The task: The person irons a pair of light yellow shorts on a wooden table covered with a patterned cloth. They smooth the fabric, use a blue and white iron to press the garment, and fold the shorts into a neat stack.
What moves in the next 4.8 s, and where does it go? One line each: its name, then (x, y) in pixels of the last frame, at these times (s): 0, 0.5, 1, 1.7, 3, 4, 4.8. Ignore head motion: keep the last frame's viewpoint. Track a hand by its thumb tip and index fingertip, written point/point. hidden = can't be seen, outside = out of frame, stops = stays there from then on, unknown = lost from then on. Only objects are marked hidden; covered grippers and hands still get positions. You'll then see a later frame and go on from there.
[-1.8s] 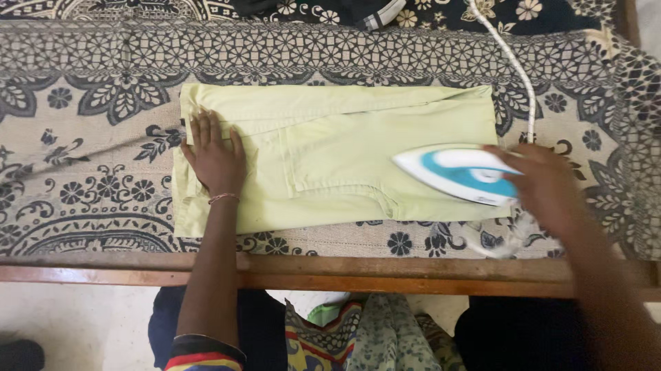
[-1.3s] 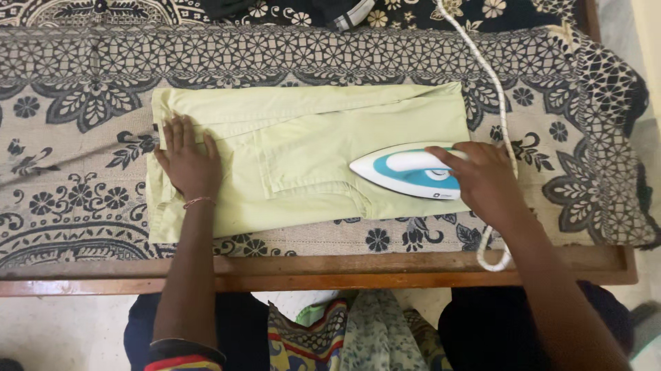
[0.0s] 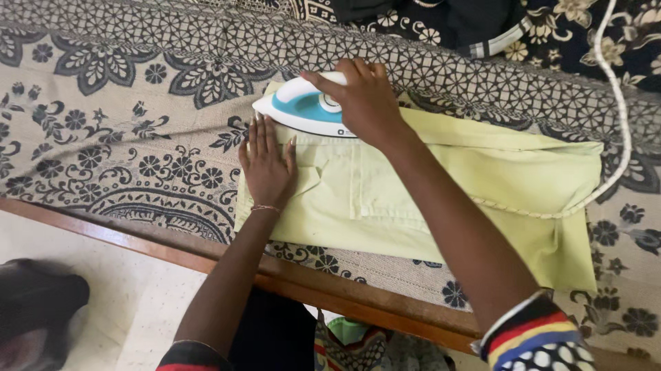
blue and white iron: (314, 106) (336, 115) (371, 128) (654, 257) (571, 290) stops
light yellow shorts: (415, 191) (415, 191) (415, 191) (419, 175) (415, 177) (415, 175) (408, 171)
left hand: (290, 142)/(266, 116) (287, 137)/(260, 110) (294, 123)/(282, 98) (290, 127)/(282, 99) (269, 141)/(258, 143) (303, 159)/(297, 149) (311, 184)/(312, 152)
right hand: (350, 93)/(307, 73) (375, 104)/(334, 85) (415, 124)/(375, 98) outside (606, 299)/(614, 269) (606, 299)/(615, 271) (603, 293)/(611, 266)

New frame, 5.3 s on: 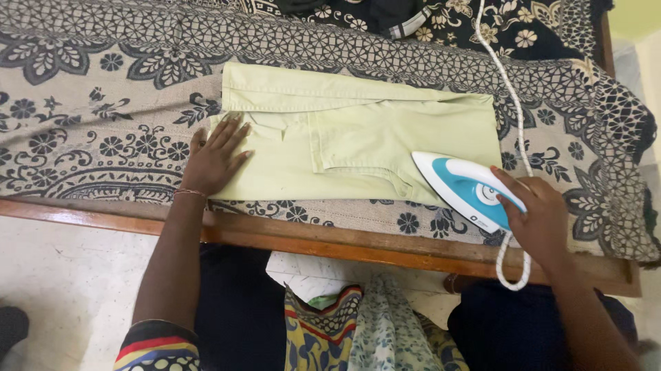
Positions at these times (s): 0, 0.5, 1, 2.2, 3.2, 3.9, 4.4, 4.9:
blue and white iron: (468, 190) (437, 164) (411, 162) (542, 193) (504, 198) stops
light yellow shorts: (354, 136) (356, 139) (349, 143) (349, 143) (350, 143) (355, 149) (382, 148) (376, 145)
left hand: (250, 153)/(249, 125) (240, 134)/(237, 116) (269, 126)/(259, 98) (237, 123)/(235, 103) (222, 159)/(198, 150) (291, 164)/(275, 144) (375, 171)/(358, 146) (301, 204)/(289, 183)
right hand: (498, 197)/(494, 170) (472, 168)/(460, 141) (446, 166)/(432, 142) (558, 201)/(581, 202) (281, 114)/(258, 102) (297, 58)/(281, 54) (418, 111)/(418, 93) (318, 115)/(317, 104)

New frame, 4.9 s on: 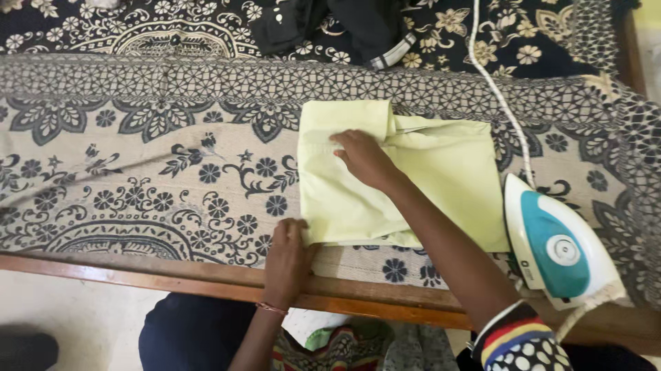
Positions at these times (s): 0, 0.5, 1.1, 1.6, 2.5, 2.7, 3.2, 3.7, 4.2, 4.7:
blue and white iron: (554, 243) (554, 243) (554, 243) (554, 243) (556, 234) (559, 211) (380, 163) (369, 154) (378, 158) (386, 175)
left hand: (318, 246)/(304, 225) (296, 249)/(303, 237) (299, 253)/(303, 244) (298, 243)/(282, 220) (407, 198)/(401, 163) (414, 233)/(412, 193) (332, 209)/(324, 176) (342, 212)/(324, 175) (350, 221)/(310, 173) (313, 197)/(294, 178)
right hand: (332, 152)/(330, 140) (326, 158)/(334, 160) (297, 149)/(296, 150) (343, 156)/(349, 121) (557, 233)/(578, 207) (551, 223)/(584, 182) (380, 170)/(406, 136) (372, 170)/(395, 134) (386, 172)/(406, 134) (391, 184)/(413, 149)

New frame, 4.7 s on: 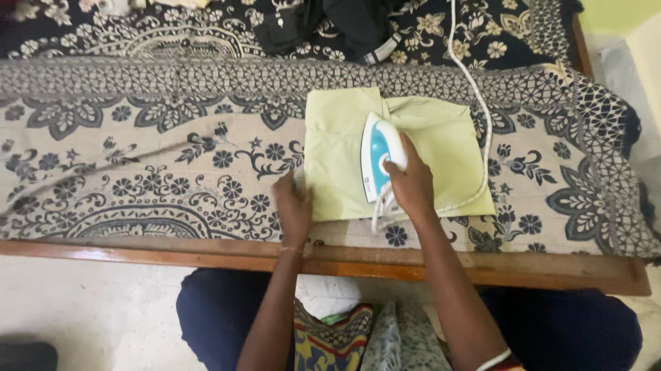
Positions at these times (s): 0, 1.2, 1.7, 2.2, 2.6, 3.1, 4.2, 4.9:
blue and white iron: (381, 155) (327, 152) (313, 164) (317, 154) (321, 152) (334, 161) (356, 138) (341, 139)
left hand: (313, 185)/(293, 171) (310, 222)/(304, 229) (303, 213)/(299, 215) (298, 217)/(297, 217) (304, 220)/(296, 218) (310, 154)/(305, 133) (320, 164)/(319, 142) (307, 158)/(304, 140)
right hand: (385, 166)/(403, 135) (332, 162)/(349, 130) (319, 170)/(335, 137) (321, 162)/(338, 130) (324, 164)/(341, 131) (337, 178)/(355, 143) (364, 157)/(381, 126) (345, 153)/(362, 121)

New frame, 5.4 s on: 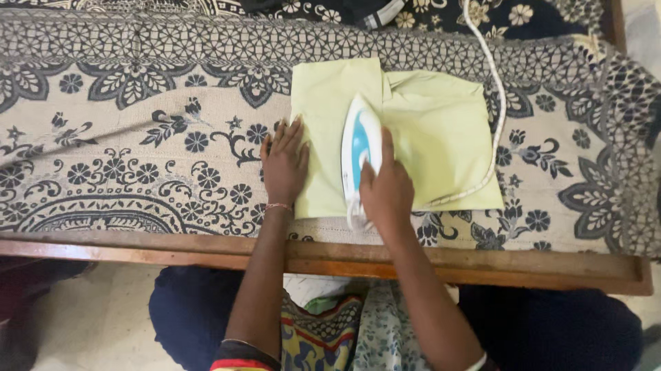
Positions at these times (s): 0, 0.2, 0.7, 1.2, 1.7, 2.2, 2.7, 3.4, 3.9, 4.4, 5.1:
blue and white iron: (360, 144) (357, 125) (366, 128) (318, 131) (347, 156) (450, 156) outside (599, 168) (559, 169) (493, 176) (493, 174)
light yellow shorts: (393, 140) (393, 140) (393, 140) (393, 140) (393, 140) (393, 140) (393, 140) (370, 142) (350, 143) (341, 143) (333, 144)
left hand: (305, 146)/(302, 129) (303, 146)/(300, 130) (303, 147)/(299, 131) (319, 192)/(286, 168) (320, 194)/(288, 170) (320, 196)/(290, 170) (402, 206)/(383, 171) (426, 137)/(414, 142) (308, 203)/(298, 188) (297, 208)/(291, 197) (279, 213)/(276, 206)
right hand: (366, 166)/(388, 130) (364, 141)/(385, 106) (372, 142)/(392, 107) (326, 142)/(340, 104) (350, 169)/(365, 129) (447, 131)/(472, 102) outside (594, 177)/(628, 155) (552, 182)/(579, 155) (492, 187)/(518, 149) (404, 87)/(398, 90)

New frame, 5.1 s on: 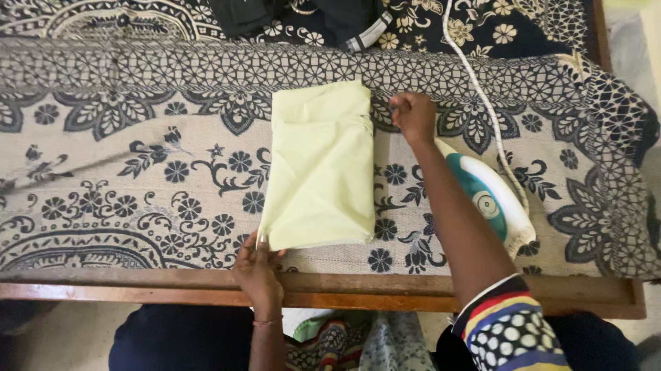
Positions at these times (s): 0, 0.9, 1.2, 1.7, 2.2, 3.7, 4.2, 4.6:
light yellow shorts: (321, 167) (328, 173) (326, 175) (321, 179) (323, 180) (317, 186) stops
left hand: (266, 240)/(263, 231) (352, 124)/(350, 101) (373, 130)/(361, 115) (357, 133)/(357, 128) (357, 136)/(357, 129) (355, 142)/(350, 136) stops
right hand: (395, 104)/(388, 106) (372, 252)/(372, 242) (363, 250)/(368, 244) (369, 271)/(365, 265) (373, 263)/(373, 252) (369, 265)/(371, 254) (377, 271)/(378, 262) (360, 296)/(364, 298)

